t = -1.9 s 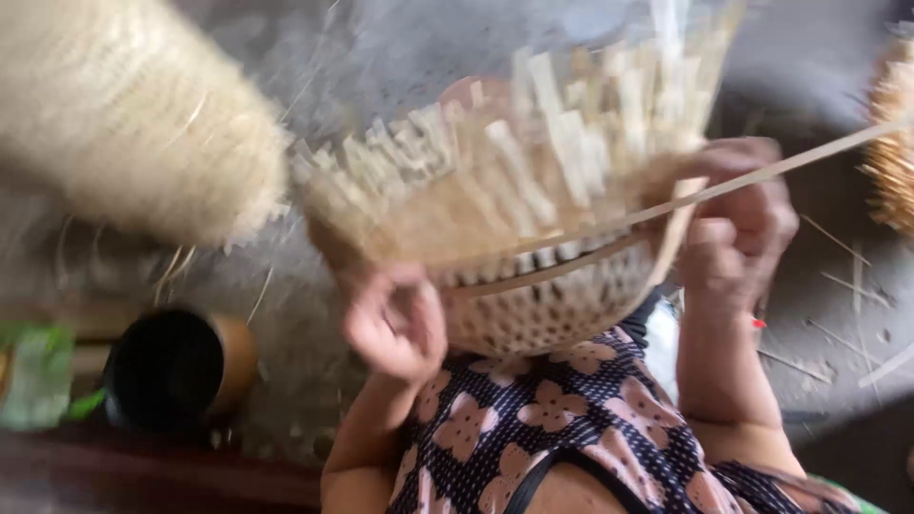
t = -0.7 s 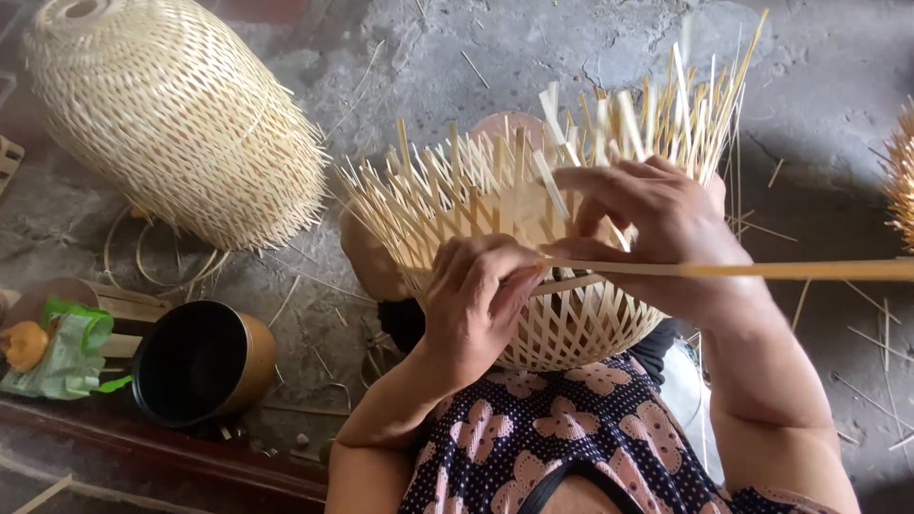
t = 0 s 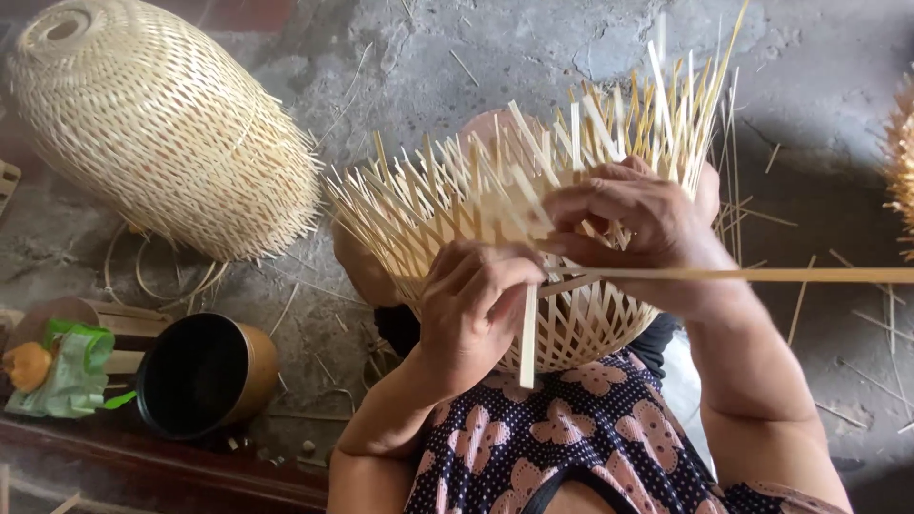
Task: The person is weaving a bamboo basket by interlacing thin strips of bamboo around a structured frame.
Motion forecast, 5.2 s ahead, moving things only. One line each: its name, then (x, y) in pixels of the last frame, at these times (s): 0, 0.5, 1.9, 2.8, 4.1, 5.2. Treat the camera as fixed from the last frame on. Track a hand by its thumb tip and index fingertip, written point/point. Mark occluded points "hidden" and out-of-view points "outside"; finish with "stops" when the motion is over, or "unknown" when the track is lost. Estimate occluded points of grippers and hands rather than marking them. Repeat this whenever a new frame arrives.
partly woven bamboo basket: (526, 236) (529, 234) (524, 226) (518, 199) (535, 236) (521, 240)
long thin bamboo strip: (728, 274) (742, 246) (740, 254) (741, 250) (760, 147) (730, 186)
left hand: (540, 273)/(531, 269) (558, 259)/(556, 250) (595, 265)/(563, 193) (531, 260)/(525, 240) (548, 283)/(521, 252) (566, 301)/(528, 263)
right hand: (551, 243)/(557, 230) (582, 225)/(586, 207) (588, 240)/(584, 192) (558, 225)/(567, 188) (677, 199)/(671, 170) (564, 234)/(565, 209)

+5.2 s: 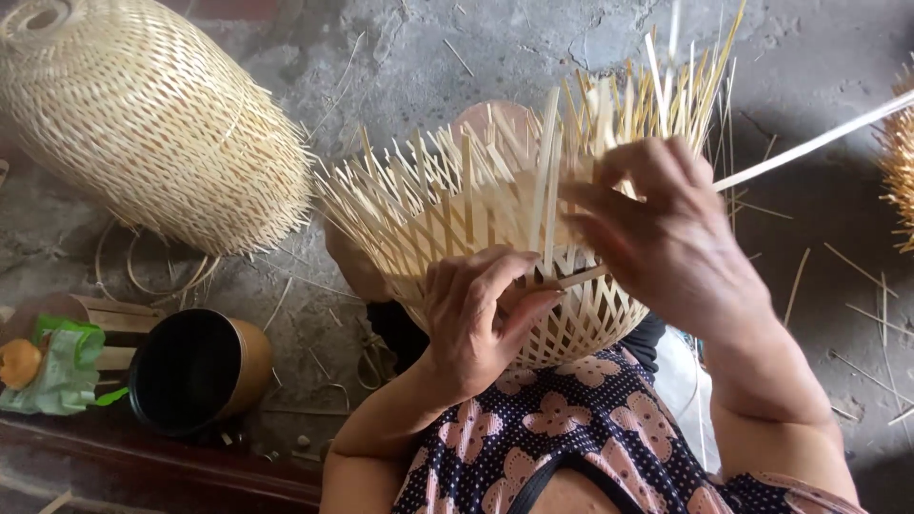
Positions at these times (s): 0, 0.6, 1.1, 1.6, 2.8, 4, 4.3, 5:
partly woven bamboo basket: (517, 236) (518, 239) (514, 237) (512, 235) (505, 236) (521, 224) (544, 231) (539, 231)
long thin bamboo strip: (728, 181) (721, 189) (718, 195) (701, 189) (695, 186) (725, 169) (751, 159) (754, 157)
left hand: (563, 297)/(524, 258) (565, 300)/(525, 253) (553, 308)/(496, 267) (545, 304)/(495, 266) (532, 297)/(496, 268) (514, 290)/(467, 262) (513, 286)/(470, 257) (513, 293)/(480, 268)
right hand: (560, 229)/(562, 204) (538, 226)/(560, 203) (529, 234)/(533, 190) (510, 246)/(524, 207) (492, 229)/(504, 138) (565, 323)/(577, 226) (569, 332)/(581, 226) (589, 321)/(582, 256)

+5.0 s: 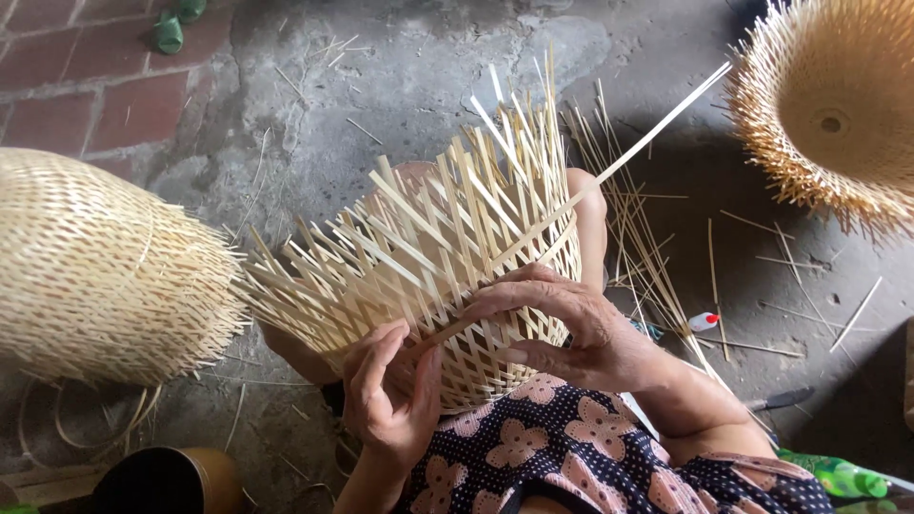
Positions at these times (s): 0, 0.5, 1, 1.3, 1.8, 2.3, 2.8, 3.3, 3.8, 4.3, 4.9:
partly woven bamboo basket: (443, 286) (443, 288) (442, 288) (443, 288) (438, 290) (432, 289) (427, 298) (449, 295) (431, 298) (433, 293) (436, 289)
long thin bamboo strip: (597, 180) (599, 189) (602, 190) (597, 194) (598, 180) (596, 190) (622, 215) (604, 248) (600, 232) (620, 214) (643, 262)
left hand: (438, 347)/(394, 336) (433, 348)/(401, 337) (439, 371)/(429, 371) (438, 374)/(425, 372) (262, 368)/(236, 364) (261, 345)/(251, 328) (305, 395)/(272, 357) (284, 350)/(263, 345) (443, 341)/(402, 314) (446, 342)/(424, 321) (447, 327)/(429, 319)
right hand: (501, 360)/(476, 304) (501, 365)/(479, 327) (508, 364)/(486, 335) (526, 353)/(508, 339) (607, 183)/(597, 181) (567, 169)/(546, 177) (579, 204)/(559, 164) (619, 214)/(612, 199) (558, 231)/(569, 239) (541, 260)/(537, 239) (475, 279)/(468, 250)

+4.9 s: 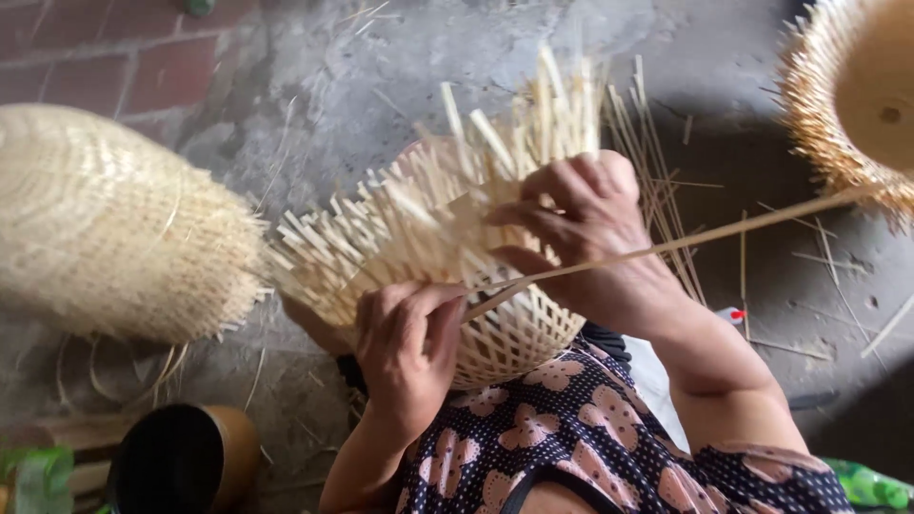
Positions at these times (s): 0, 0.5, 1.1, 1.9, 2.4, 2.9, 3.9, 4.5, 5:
long thin bamboo strip: (671, 244) (680, 232) (668, 268) (649, 321) (667, 289) (712, 332) (511, 278) (656, 168) (629, 236)
left hand: (465, 295)/(449, 285) (460, 295)/(451, 284) (472, 300)/(456, 292) (465, 299)/(447, 292) (475, 301)/(463, 286) (471, 306)/(453, 289) (453, 289)/(449, 286) (449, 292)/(440, 283) (451, 305)/(412, 267)
right hand: (497, 248)/(492, 218) (493, 229)/(496, 221) (507, 265)/(508, 250) (461, 287)/(461, 247) (474, 283)/(482, 249) (457, 282)/(463, 256) (468, 280)/(451, 282) (465, 280)/(472, 284) (463, 268)/(492, 253)

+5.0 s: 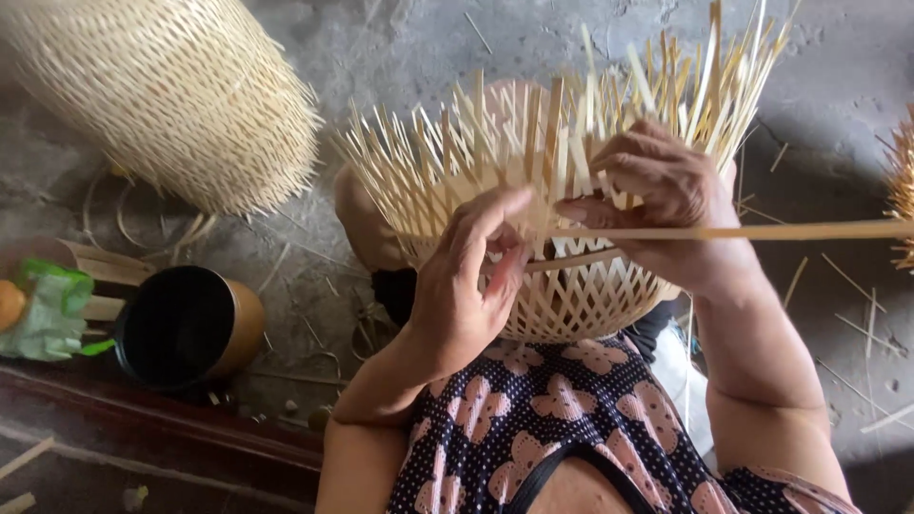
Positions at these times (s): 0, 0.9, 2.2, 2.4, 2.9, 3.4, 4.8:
partly woven bamboo basket: (546, 203) (541, 208) (554, 208) (550, 207) (543, 204) (522, 200) (533, 208)
long thin bamboo strip: (728, 233) (724, 236) (743, 250) (741, 272) (724, 258) (700, 255) (684, 218)
left hand: (531, 250)/(515, 196) (534, 246)/(523, 226) (548, 250)/(535, 214) (546, 260)/(531, 223) (553, 260)/(527, 227) (514, 243)/(496, 179) (520, 244)/(516, 209)
right hand: (556, 215)/(594, 207) (659, 202)/(669, 205) (599, 211)/(602, 174) (565, 220)/(577, 196) (556, 224)/(580, 211) (594, 211)/(601, 163) (562, 343)/(581, 265)

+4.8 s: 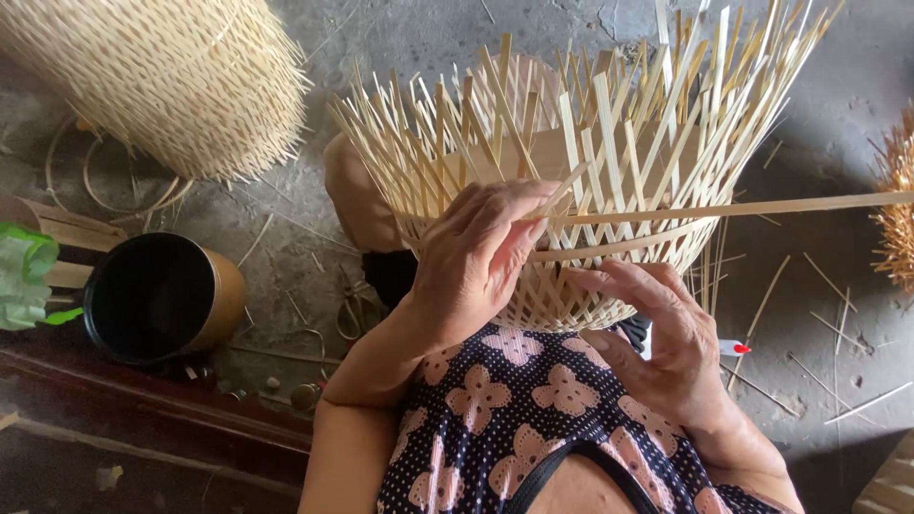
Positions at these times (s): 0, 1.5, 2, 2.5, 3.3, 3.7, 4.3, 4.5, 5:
partly woven bamboo basket: (560, 188) (571, 185) (586, 186) (587, 183) (577, 190) (564, 182) (574, 186) (577, 186) (569, 186)
long thin bamboo strip: (728, 210) (758, 206) (776, 250) (774, 265) (765, 253) (756, 254) (754, 210) stops
left hand: (541, 226)/(545, 188) (548, 234)/(539, 206) (555, 228)/(548, 198) (559, 229)/(552, 202) (560, 238)/(550, 212) (556, 236)/(544, 198) stops
right hand: (576, 334)/(606, 253) (697, 212)/(723, 196) (602, 188)/(626, 157) (594, 203)/(615, 187) (586, 208)/(607, 186) (684, 169)/(724, 113) (593, 313)/(605, 239) (595, 311)/(619, 236) (705, 211)/(724, 183)

